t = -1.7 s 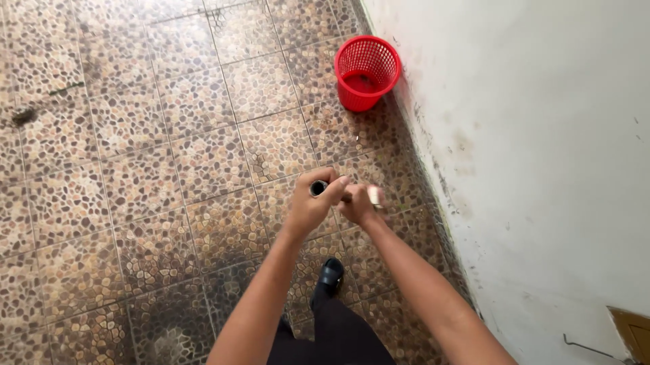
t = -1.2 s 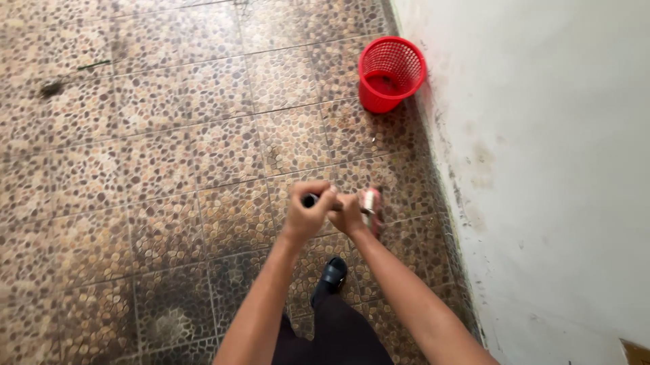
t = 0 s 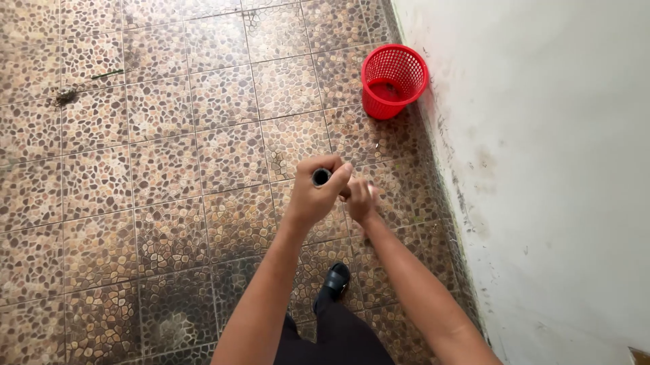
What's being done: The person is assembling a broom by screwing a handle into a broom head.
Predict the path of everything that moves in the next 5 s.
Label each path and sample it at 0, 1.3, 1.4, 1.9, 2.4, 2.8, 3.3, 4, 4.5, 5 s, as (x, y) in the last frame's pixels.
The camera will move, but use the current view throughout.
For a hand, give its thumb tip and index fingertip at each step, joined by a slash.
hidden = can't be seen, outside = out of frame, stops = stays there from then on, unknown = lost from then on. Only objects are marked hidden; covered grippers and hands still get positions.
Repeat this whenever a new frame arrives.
broom with brown handle and red-and-white head: (346, 190) (347, 196) (353, 202) (326, 188) (307, 187) (225, 166) (179, 140) (330, 168) (377, 159) (342, 139)
left hand: (347, 167)/(341, 185) (334, 175)/(334, 182) (343, 183)/(339, 186) (344, 165)/(342, 178) (291, 157)/(290, 179) (207, 126)/(204, 150) (140, 93)/(138, 90) (307, 142)/(297, 160) (368, 140)/(358, 158) (356, 105)/(351, 126)
right hand: (344, 183)/(344, 191) (350, 181)/(344, 200) (353, 185)/(351, 205) (322, 177)/(322, 175) (318, 174)/(312, 188) (238, 164)/(240, 165) (208, 133)/(202, 135) (345, 162)/(344, 170) (379, 157)/(375, 168) (344, 129)/(339, 138)

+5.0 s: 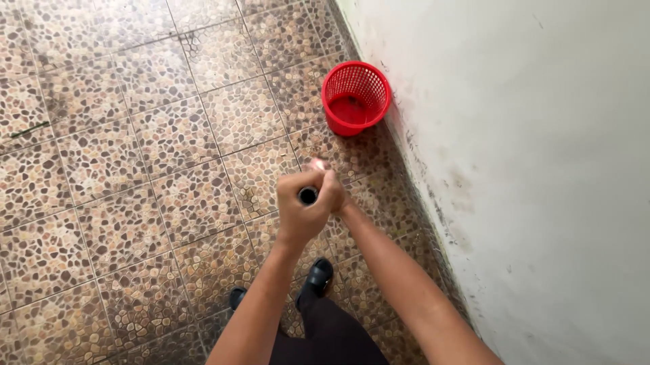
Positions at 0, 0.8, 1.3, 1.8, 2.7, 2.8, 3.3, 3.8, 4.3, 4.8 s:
broom with brown handle and red-and-white head: (316, 193) (384, 174) (361, 118) (349, 90) (371, 88) (380, 91) (378, 103) (383, 111) (345, 108) (359, 110)
left hand: (329, 176)/(327, 199) (390, 159)/(371, 174) (360, 92)/(344, 105) (345, 54)/(329, 69) (394, 45)/(392, 64) (400, 51)/(399, 70) (416, 51)/(412, 69) (407, 75)/(409, 92) (374, 71)/(373, 87) (372, 75)/(373, 93)
right hand: (314, 168)/(310, 178) (377, 169)/(378, 176) (359, 125)/(360, 121) (348, 104)/(349, 103) (367, 102)/(370, 100) (373, 106)/(376, 102) (361, 108)/(355, 107) (372, 116)/(373, 112) (317, 115)/(330, 96) (359, 104)/(354, 125)

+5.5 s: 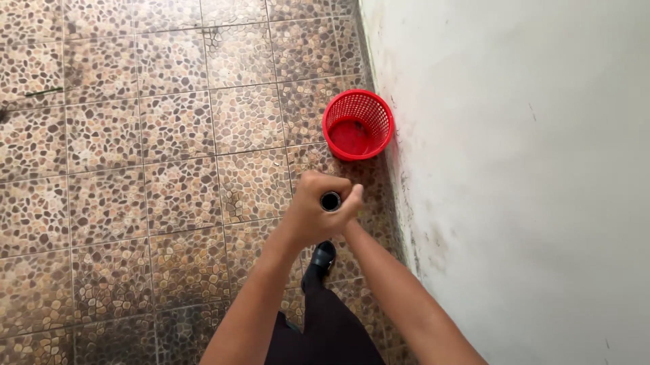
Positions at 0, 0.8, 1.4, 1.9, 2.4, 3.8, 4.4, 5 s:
broom with brown handle and red-and-white head: (334, 203) (315, 213) (256, 228) (321, 256) (285, 250) (301, 280) (339, 284) (259, 273)
left hand: (361, 188)/(349, 209) (323, 205)/(310, 221) (227, 231)/(229, 233) (295, 256)/(289, 269) (288, 249)/(276, 271) (325, 316)/(307, 336) (325, 319)/(311, 332) (239, 316)/(231, 324)
right hand: (338, 187)/(330, 196) (314, 203)/(312, 197) (282, 208)/(274, 207) (339, 238)/(333, 251) (302, 228)/(293, 229) (322, 253)/(313, 257) (346, 259)/(349, 250) (271, 243)/(271, 241)

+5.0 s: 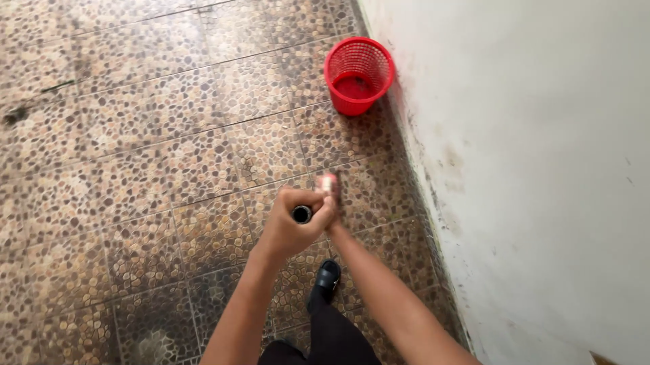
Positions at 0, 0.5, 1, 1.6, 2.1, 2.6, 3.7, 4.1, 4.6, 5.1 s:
broom with brown handle and red-and-white head: (317, 206) (284, 203) (316, 208) (254, 210) (227, 206) (249, 216) (317, 249) (293, 252) (335, 283) (368, 331)
left hand: (331, 201)/(324, 210) (291, 202)/(290, 219) (295, 206)/(288, 224) (230, 210)/(223, 228) (183, 205)/(173, 222) (204, 211)/(190, 230) (284, 254)/(269, 268) (288, 268)/(266, 282) (330, 316)/(310, 327) (375, 363)/outside
right hand: (313, 195)/(312, 195) (284, 180)/(282, 182) (326, 191)/(323, 207) (278, 195)/(270, 194) (257, 196)/(261, 196) (277, 201)/(277, 210) (335, 237)/(340, 229) (322, 232)/(316, 233) (352, 257)/(348, 259) (373, 302)/(363, 301)

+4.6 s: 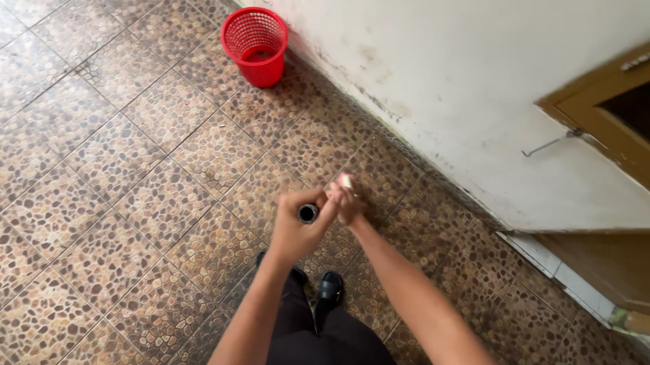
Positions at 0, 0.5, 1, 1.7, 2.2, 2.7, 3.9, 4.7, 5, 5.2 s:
broom with brown handle and red-and-white head: (329, 201) (378, 221) (336, 221) (307, 241) (247, 250) (232, 258) (151, 280) (210, 242) (204, 234) (164, 243)
left hand: (336, 198)/(328, 220) (393, 218)/(380, 235) (363, 214)/(350, 233) (298, 249)/(283, 270) (225, 267)/(208, 290) (189, 273)/(181, 298) (123, 304)/(105, 331) (158, 264)/(151, 285) (141, 252)/(134, 254) (142, 254)/(136, 274)
right hand: (331, 185)/(330, 191) (370, 208)/(363, 215) (337, 203)/(324, 207) (306, 228)/(310, 221) (263, 222)/(267, 238) (249, 235)/(251, 235) (181, 241)/(181, 248) (233, 213)/(236, 229) (225, 214)/(224, 218) (192, 230)/(188, 232)

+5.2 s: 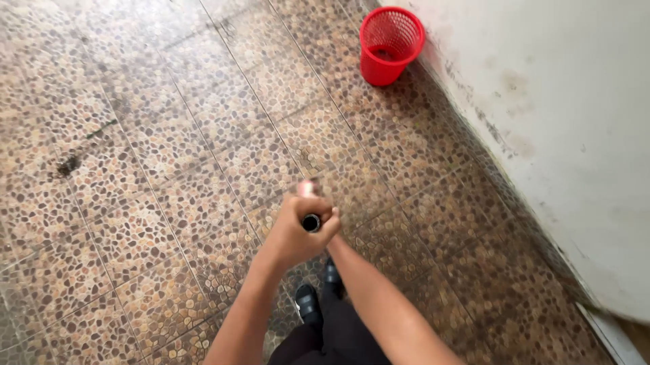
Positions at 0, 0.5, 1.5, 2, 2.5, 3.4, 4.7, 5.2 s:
broom with brown handle and red-and-white head: (311, 210) (297, 213) (194, 217) (218, 222) (142, 216) (256, 171) (287, 123) (281, 114)
left hand: (338, 216)/(328, 232) (306, 208)/(300, 229) (171, 220)/(168, 238) (160, 215)/(146, 235) (103, 219)/(90, 243) (213, 163)/(200, 180) (263, 98)/(255, 118) (272, 96)/(268, 111)
right hand: (314, 204)/(310, 206) (303, 198)/(299, 200) (223, 201)/(211, 209) (248, 201)/(247, 221) (173, 195)/(172, 197) (279, 168)/(279, 164) (299, 122)/(300, 134) (293, 114)/(286, 120)

